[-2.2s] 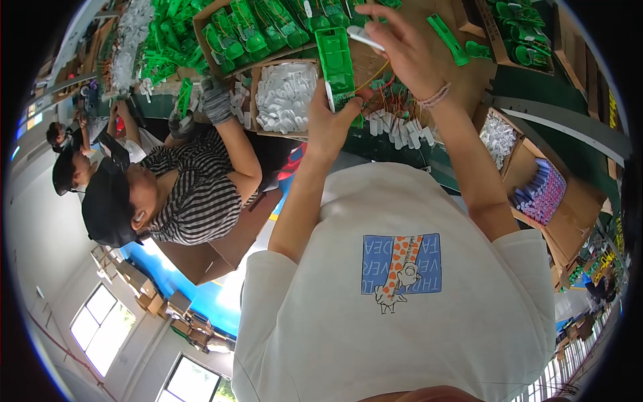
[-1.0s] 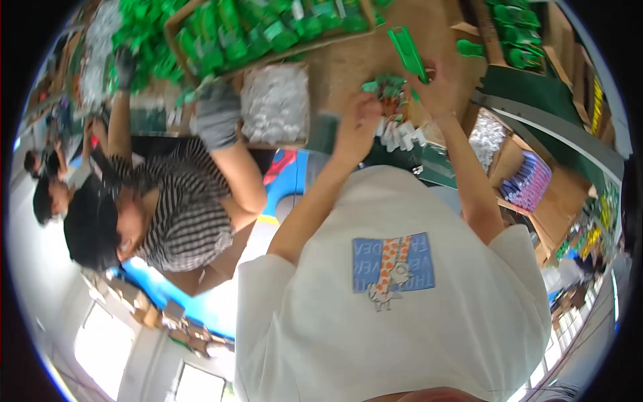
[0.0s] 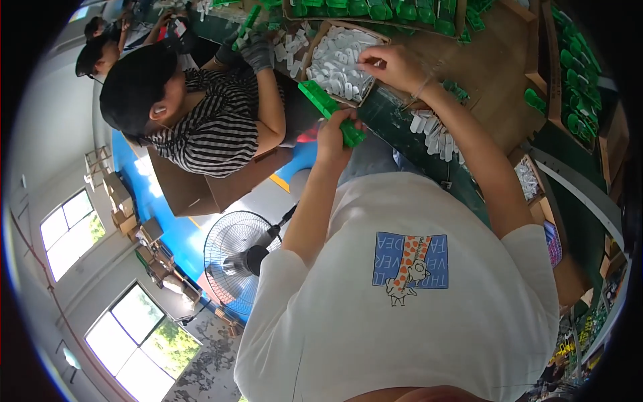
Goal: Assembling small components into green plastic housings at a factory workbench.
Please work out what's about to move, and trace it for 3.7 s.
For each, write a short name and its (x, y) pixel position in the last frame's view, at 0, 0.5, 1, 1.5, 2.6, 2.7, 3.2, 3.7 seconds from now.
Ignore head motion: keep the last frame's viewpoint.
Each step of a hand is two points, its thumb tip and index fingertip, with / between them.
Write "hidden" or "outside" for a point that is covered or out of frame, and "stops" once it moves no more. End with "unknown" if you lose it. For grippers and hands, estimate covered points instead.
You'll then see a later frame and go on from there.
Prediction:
green plastic housing: (330, 112) (356, 119) (397, 99) (416, 106) (469, 69) (468, 56) (444, 42) (406, 45)
white plastic switch slider: (362, 67) (391, 122) (400, 117) (417, 119) (448, 91) (445, 81) (422, 61) (397, 67)
small circuit board with wires and white tab: hidden hidden hidden hidden (473, 105) (472, 93) (448, 66) (443, 88)
left hand: (346, 109)/(346, 106) (394, 134)/(383, 124) (392, 94)/(411, 110) (410, 100)/(424, 118) (474, 108)/(464, 80) (474, 98)/(464, 69) (455, 71)/(442, 44) (407, 65)/(397, 46)
right hand: (362, 68)/(361, 61) (405, 120)/(401, 123) (405, 110)/(405, 115) (419, 112)/(419, 122) (475, 108)/(475, 91) (479, 101)/(481, 80) (432, 105)/(441, 83) (479, 101)/(471, 102)

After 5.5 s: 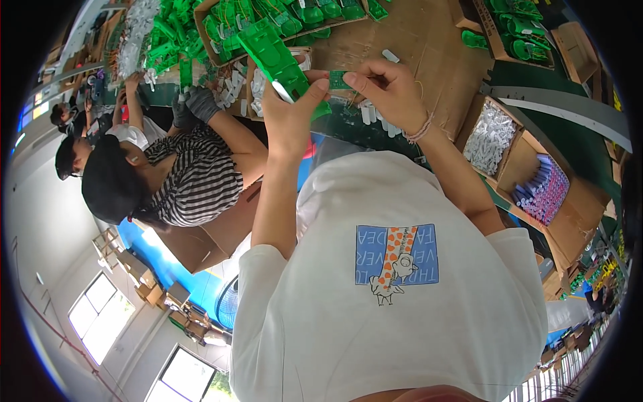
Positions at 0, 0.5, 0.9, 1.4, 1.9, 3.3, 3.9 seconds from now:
green plastic housing: (280, 66) (307, 79) (340, 63) (358, 60) (351, 54) (362, 68) (368, 111)
white plastic switch slider: (282, 91) (301, 89) (329, 81) (344, 83) (337, 77) hidden hidden
small circuit board with wires and white tab: (340, 80) (346, 73) (355, 83) (359, 90) (353, 83) (360, 99) hidden
left hand: (329, 86)/(303, 63) (305, 73)/(312, 61) (319, 73)/(348, 53) (338, 71)/(366, 58) (332, 66)/(343, 44) (359, 92)/(360, 64) (362, 140)/(366, 109)
right hand: (347, 81)/(349, 85) (354, 75)/(355, 75) (364, 88)/(374, 92) (366, 96)/(385, 101) (365, 89)/(375, 94) (363, 109)/(366, 104) (371, 150)/(373, 144)

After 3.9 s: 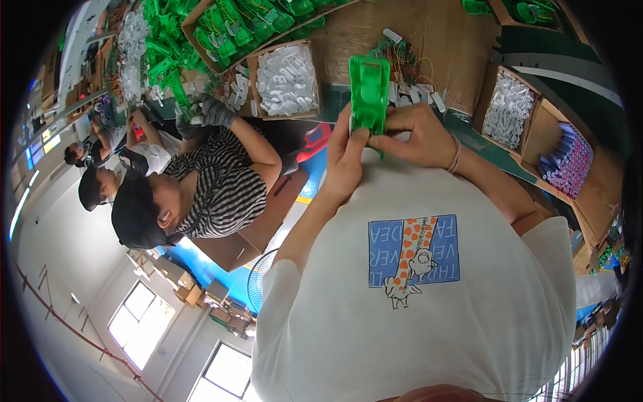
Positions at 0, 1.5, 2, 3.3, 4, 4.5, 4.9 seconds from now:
green plastic housing: (369, 100) (370, 113) (359, 97) (334, 87) (349, 99) (341, 115) (345, 115)
white plastic switch slider: hidden (355, 131) (359, 115) (333, 107) (357, 133) (366, 131) (372, 130)
left hand: (367, 132)/(366, 99) (351, 121)/(384, 113) (349, 118)/(356, 93) (351, 125)/(317, 96) (362, 145)/(326, 114) (352, 150)/(318, 124) (369, 138)/(358, 123)
right hand: (377, 142)/(380, 135) (378, 140)/(380, 140) (368, 126)/(371, 116) (337, 116)/(348, 111) (362, 117)/(371, 122) (377, 128)/(379, 130) (374, 125)/(379, 124)

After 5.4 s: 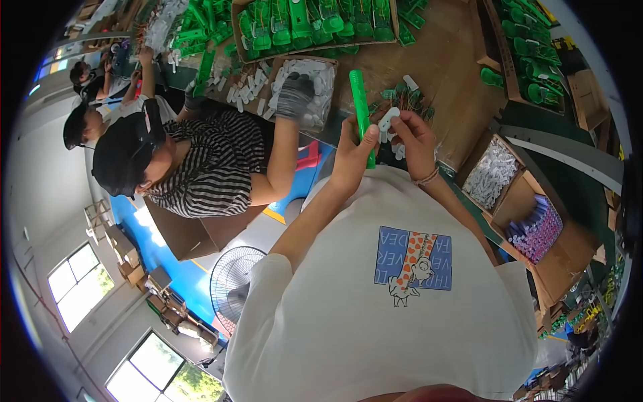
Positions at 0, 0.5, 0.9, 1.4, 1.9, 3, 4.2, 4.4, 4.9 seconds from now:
green plastic housing: (362, 117) (370, 123) (380, 124) (356, 126) (376, 135) (380, 71) (389, 86) (401, 84) (414, 84)
white plastic switch slider: (388, 122) (377, 135) (386, 139) hidden hidden (376, 111) (385, 101) (386, 99) (397, 103)
small circuit board with wires and white tab: hidden hidden hidden hidden hidden (414, 111) (429, 103) (412, 112) (414, 113)
left hand: (378, 129)/(372, 123) (362, 123)/(377, 118) (373, 125)/(385, 123) (342, 122)/(364, 119) (366, 127)/(387, 129) (409, 109)/(392, 81) (374, 87)/(392, 82) (378, 89)/(406, 84) (395, 95)/(417, 82)
right hand: (392, 121)/(390, 118) (380, 134)/(383, 143) (388, 134)/(391, 143) (451, 119)/(452, 118) (437, 111)/(439, 117) (419, 115)/(402, 113) (439, 111)/(442, 111) (422, 119)/(429, 122) (416, 127)/(425, 129)

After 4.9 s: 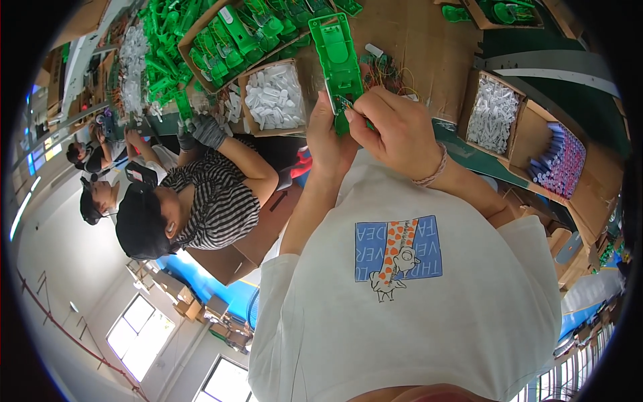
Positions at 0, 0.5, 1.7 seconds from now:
left hand: (323, 91)/(345, 66) (325, 87)/(333, 60) (349, 99)/(347, 69)
right hand: (353, 116)/(362, 114) (359, 103)/(374, 108) (361, 109)/(364, 103)

